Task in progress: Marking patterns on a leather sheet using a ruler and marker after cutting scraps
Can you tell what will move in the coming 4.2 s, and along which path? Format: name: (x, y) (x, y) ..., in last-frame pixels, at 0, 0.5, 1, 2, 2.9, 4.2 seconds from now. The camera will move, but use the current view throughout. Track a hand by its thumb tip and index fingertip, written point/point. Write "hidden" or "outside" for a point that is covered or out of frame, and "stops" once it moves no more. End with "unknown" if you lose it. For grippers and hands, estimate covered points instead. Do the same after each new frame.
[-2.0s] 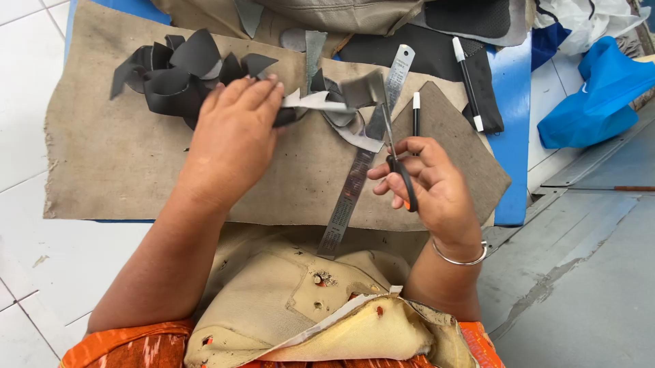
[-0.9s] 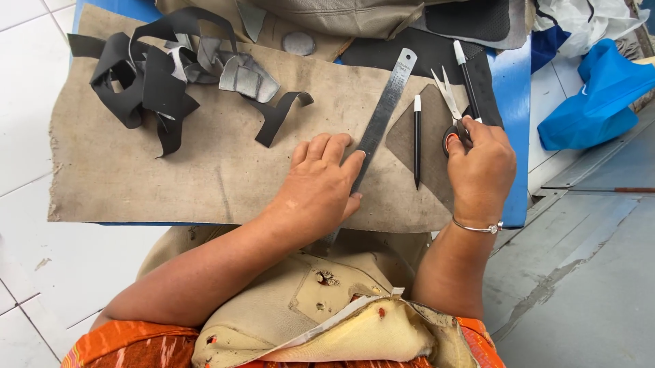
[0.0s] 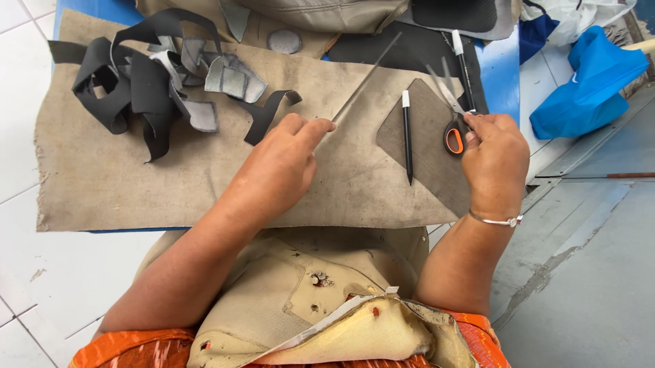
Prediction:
steel ruler: (334, 123) (306, 109) (271, 96) (228, 104) (310, 149) (345, 127)
orange and black scissors: (456, 110) (437, 99) stops
black marker with white cap: (407, 137) (395, 126) (395, 170) (348, 149) (448, 102) (429, 122)
brown rectangular leather piece: (434, 149) (434, 149) (380, 145) (328, 149) (373, 169) (348, 157)
left hand: (306, 157)/(326, 124) (291, 142)/(310, 121) (261, 118)/(285, 96) (230, 111)/(245, 91) (325, 199)/(332, 164) (329, 190)/(340, 160)
right hand: (471, 134)/(466, 118) (396, 134)/(399, 137) (404, 133)/(397, 128) (344, 161)/(330, 158) (448, 132)/(440, 124) (390, 148)/(395, 125)

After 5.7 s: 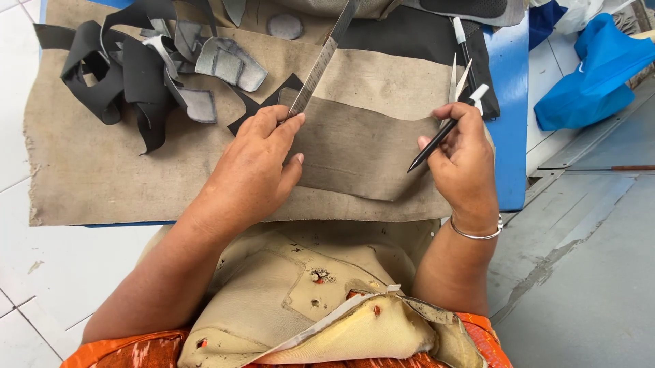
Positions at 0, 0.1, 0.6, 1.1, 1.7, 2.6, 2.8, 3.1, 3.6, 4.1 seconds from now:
steel ruler: (300, 104) (303, 106) (281, 103) (288, 112) (288, 117) (296, 118) (298, 126) (291, 131) (298, 136) (293, 138)
black marker with white cap: (447, 129) (451, 121) (430, 111) (422, 83) (327, 130) (333, 132) (347, 126) (337, 136) (340, 137) (346, 125)
brown rectangular leather piece: (358, 146) (359, 148) (371, 141) (371, 141) (371, 141) (371, 141) (371, 141) (371, 141) (372, 148) (366, 144)
pile of black and grey leather scraps: (145, 70) (145, 70) (145, 70) (145, 70) (147, 70) (117, 60) stops
left hand: (297, 157)/(300, 116) (303, 159)/(302, 118) (284, 149)/(288, 108) (285, 154)/(292, 134) (265, 139)/(276, 93) (287, 165)/(284, 123) (291, 162)/(304, 119) (284, 164)/(294, 128) (292, 168)/(309, 122) (293, 172)/(292, 128)
right hand: (423, 140)/(437, 116) (428, 132)/(438, 108) (432, 167)/(418, 81) (407, 71)/(359, 60) (306, 134)/(298, 97) (313, 147)/(315, 99) (331, 132)/(335, 86) (327, 159)/(324, 109) (328, 158)/(330, 109) (331, 150)/(334, 98)

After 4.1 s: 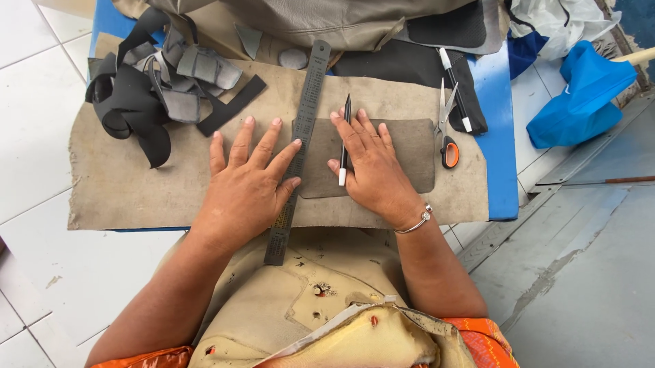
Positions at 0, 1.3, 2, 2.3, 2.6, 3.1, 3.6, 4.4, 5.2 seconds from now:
steel ruler: (299, 151) (293, 146) (292, 146) (291, 146) (291, 146) (292, 146) (292, 145) (286, 144) (282, 142)
black marker with white cap: (345, 140) (345, 149) (341, 150) (339, 149) (337, 149) (335, 149) (334, 157) (362, 133) (353, 119)
left hand: (299, 182)/(297, 143) (291, 172)/(295, 138) (289, 173)/(294, 139) (289, 172)/(293, 139) (290, 172)/(295, 139) (290, 172)/(294, 140) (291, 172)/(294, 139) (282, 171)/(293, 136) (300, 173)/(297, 142)
right hand: (332, 163)/(334, 116) (336, 152)/(335, 135) (336, 154)/(332, 136) (334, 153)/(330, 135) (331, 153)/(329, 135) (330, 153)/(327, 136) (328, 161)/(326, 145) (352, 140)/(344, 115) (325, 120)/(327, 118)

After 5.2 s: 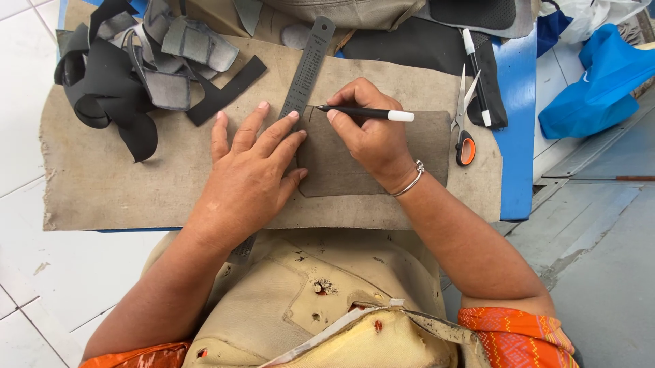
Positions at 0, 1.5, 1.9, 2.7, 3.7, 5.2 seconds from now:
steel ruler: (283, 135) (276, 114) (306, 162) (305, 133) (306, 132) (304, 141)
black marker with white cap: (364, 111) (376, 116) (407, 158) (400, 124) (367, 105) (383, 104)
left hand: (303, 170)/(300, 135) (255, 153)/(283, 118) (266, 208)/(295, 159) (354, 203)/(338, 144) (356, 199)/(337, 141) (357, 208)/(336, 152)
right hand: (332, 111)/(335, 109) (350, 95)/(346, 69) (372, 131)/(364, 135) (379, 105)/(368, 85) (337, 117)/(334, 111) (349, 115)/(347, 110)

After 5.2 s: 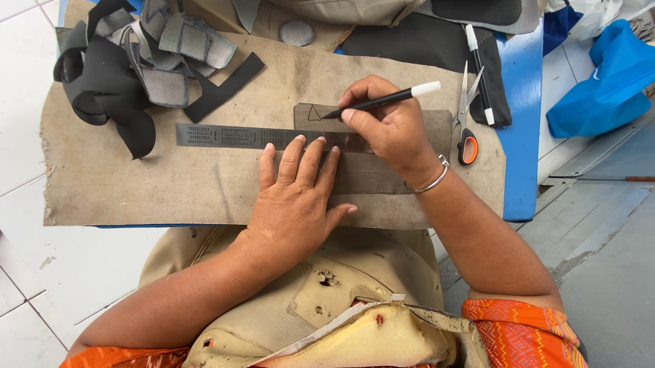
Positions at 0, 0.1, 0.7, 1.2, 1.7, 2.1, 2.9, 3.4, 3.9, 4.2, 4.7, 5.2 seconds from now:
steel ruler: (302, 139) (303, 139) (302, 139) (303, 140) (302, 140) (302, 140) (301, 140) (302, 141) (301, 140) (305, 140) (348, 142) (349, 140)
black marker with white cap: (381, 101) (374, 109) (352, 116) (350, 119) (371, 113) (374, 112) (388, 118) (402, 115) (409, 120) (428, 115) (437, 119) (425, 123)
left hand: (354, 207)/(334, 150) (353, 207)/(333, 149) (352, 208)/(334, 145) (352, 207)/(334, 145) (351, 207)/(334, 148) (352, 205)/(333, 147) (351, 205)/(333, 148) (351, 205)/(334, 149) (350, 205)/(333, 149) (356, 209)/(338, 150) (390, 210)/(373, 150) (388, 212)/(373, 150)
right hand: (347, 113)/(345, 107) (339, 121)/(335, 116) (323, 127)/(320, 120) (322, 129)/(319, 123) (338, 123)/(336, 120) (345, 123)/(344, 120) (359, 126)/(357, 124) (371, 125)/(368, 122) (378, 126)/(377, 125) (390, 119)/(390, 117) (403, 124)/(400, 122) (391, 128)/(388, 125)

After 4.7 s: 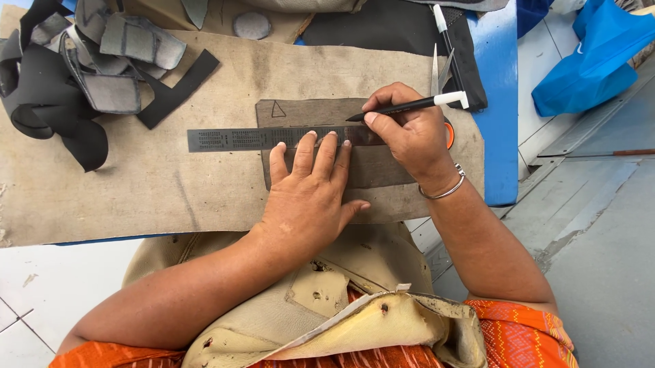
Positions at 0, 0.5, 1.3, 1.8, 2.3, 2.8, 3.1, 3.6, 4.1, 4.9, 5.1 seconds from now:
steel ruler: (317, 137) (318, 135) (317, 135) (317, 136) (318, 135) (318, 135) (318, 135) (300, 149) (281, 157) (272, 159) (272, 161)
black marker with white cap: (404, 107) (392, 111) (387, 116) (393, 114) (393, 115) (393, 113) (403, 115) (419, 141) (372, 162) (361, 145) (350, 154)
left hand: (366, 204)/(344, 144) (364, 206)/(343, 143) (361, 204)/(343, 142) (360, 204)/(344, 142) (360, 204)/(344, 142) (360, 203)/(344, 143) (358, 203)/(344, 142) (344, 218)/(328, 158) (321, 220)/(315, 175) (307, 191)/(287, 183) (301, 190)/(256, 124)
right hand: (370, 114)/(367, 113) (358, 120)/(355, 117) (355, 122)/(353, 119) (360, 121)/(359, 119) (361, 121)/(360, 120) (361, 119)/(360, 118) (375, 119)/(373, 119) (377, 138)/(378, 125) (339, 149)/(332, 136) (342, 149)/(343, 112) (332, 150)/(333, 112)

